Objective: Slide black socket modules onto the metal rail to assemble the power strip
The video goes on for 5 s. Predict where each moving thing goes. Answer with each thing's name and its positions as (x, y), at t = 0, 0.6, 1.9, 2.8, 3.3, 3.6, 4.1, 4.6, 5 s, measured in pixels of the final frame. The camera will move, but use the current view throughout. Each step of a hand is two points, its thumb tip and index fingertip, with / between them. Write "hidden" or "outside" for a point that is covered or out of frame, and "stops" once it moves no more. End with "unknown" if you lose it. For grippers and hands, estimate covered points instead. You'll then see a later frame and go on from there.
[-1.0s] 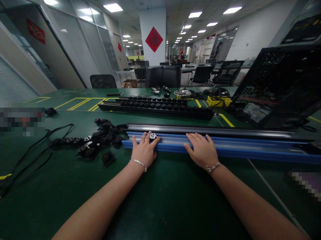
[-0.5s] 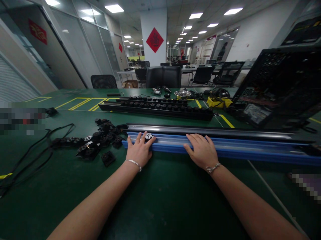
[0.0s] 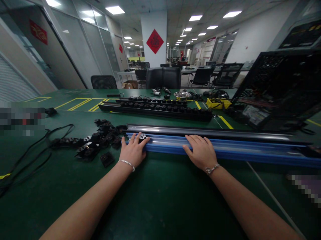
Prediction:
black socket module: (143, 137) (133, 137) (118, 137) (106, 139) hidden hidden hidden hidden hidden
left hand: (144, 151)/(149, 138) (135, 150)/(140, 137) (123, 148)/(124, 137) (117, 144)/(114, 139) (139, 153)/(144, 141) stops
right hand: (185, 145)/(185, 136) (184, 145)/(186, 136) (184, 145)/(185, 137) (196, 138)/(196, 132) (275, 138)/(291, 140) (278, 138)/(296, 140) (277, 139)/(298, 143) (268, 141)/(282, 141) (267, 142)/(280, 143)

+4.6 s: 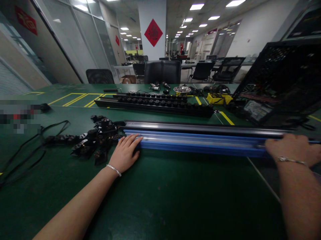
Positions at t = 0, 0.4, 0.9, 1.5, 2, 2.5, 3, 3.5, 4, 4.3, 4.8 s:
black socket module: hidden hidden hidden hidden hidden (254, 143) (248, 143) (234, 141) (220, 141) (212, 141) (203, 140)
right hand: (271, 137)/(284, 137) (269, 138)/(282, 139) (261, 139)/(267, 137) (258, 138)/(271, 137) (252, 139)/(262, 146) (254, 145)/(257, 143) (247, 144)/(251, 142) (232, 143)/(237, 143) (215, 142)/(221, 141) (208, 141)/(213, 141) (199, 141)/(205, 141)

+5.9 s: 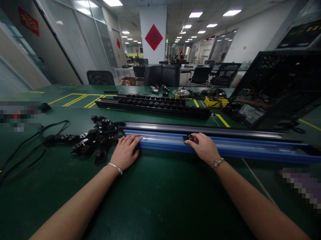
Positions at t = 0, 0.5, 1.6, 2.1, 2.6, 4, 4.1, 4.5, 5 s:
black socket module: (188, 138) (183, 138) (176, 138) (170, 137) (167, 136) (152, 135) (148, 135) (141, 134) (132, 134)
right hand: (186, 140)/(190, 139) (180, 140)/(185, 139) (176, 137)/(176, 137) (175, 140)/(171, 131) (185, 138)/(184, 132) stops

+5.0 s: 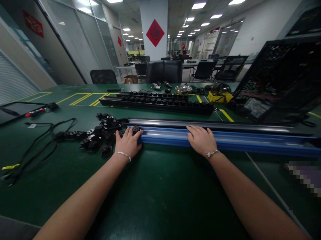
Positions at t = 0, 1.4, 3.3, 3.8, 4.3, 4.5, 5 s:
black socket module: (136, 130) (118, 131) hidden hidden hidden hidden hidden
black socket module: (315, 143) (315, 143) hidden hidden (292, 142) (286, 142) (283, 141)
left hand: (140, 143)/(142, 131) (125, 140)/(126, 130) (154, 138)/(151, 129) stops

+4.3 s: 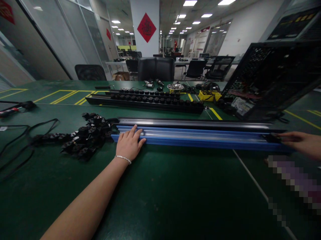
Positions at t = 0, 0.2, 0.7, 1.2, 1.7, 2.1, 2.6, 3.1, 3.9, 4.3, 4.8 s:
black socket module: (271, 138) (267, 138) (264, 138) (261, 138) (256, 138) (246, 137) (242, 136) (239, 136) (231, 136) (227, 136) (212, 135)
right hand: (283, 140)/(279, 138) (278, 142)/(272, 137) (279, 142)/(268, 137) (274, 142)/(266, 136) (264, 141)/(260, 138) (244, 138)/(249, 139) (240, 137)/(246, 138) (234, 137)/(240, 138) (225, 136)/(230, 137) (220, 136)/(225, 136) (207, 135)/(211, 136)

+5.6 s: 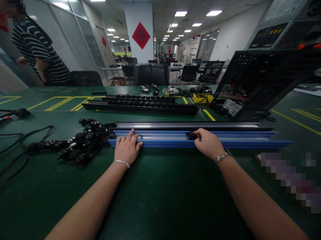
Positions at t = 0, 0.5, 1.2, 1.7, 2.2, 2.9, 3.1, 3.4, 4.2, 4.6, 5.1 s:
black socket module: (192, 135) (188, 136) (180, 136) (176, 135) (171, 135) (163, 135) (161, 135) (154, 135) (134, 134) (125, 135) (124, 135)
left hand: (142, 142)/(138, 135) (142, 142)/(139, 135) (141, 142)/(139, 135) (155, 151)/(156, 138) (169, 156)/(172, 139) (170, 150)/(169, 135) (167, 149)/(167, 136) (161, 148)/(161, 136) (141, 146)/(140, 136) (134, 146)/(132, 136) (133, 145)/(131, 136)
right hand: (198, 139)/(194, 135) (195, 139)/(190, 135) (187, 140)/(182, 135) (183, 141)/(177, 134) (179, 143)/(172, 134) (173, 144)/(164, 134) (175, 145)/(170, 131) (173, 146)/(172, 131) (172, 145)/(172, 131) (172, 145)/(172, 131) (173, 145)/(172, 134)

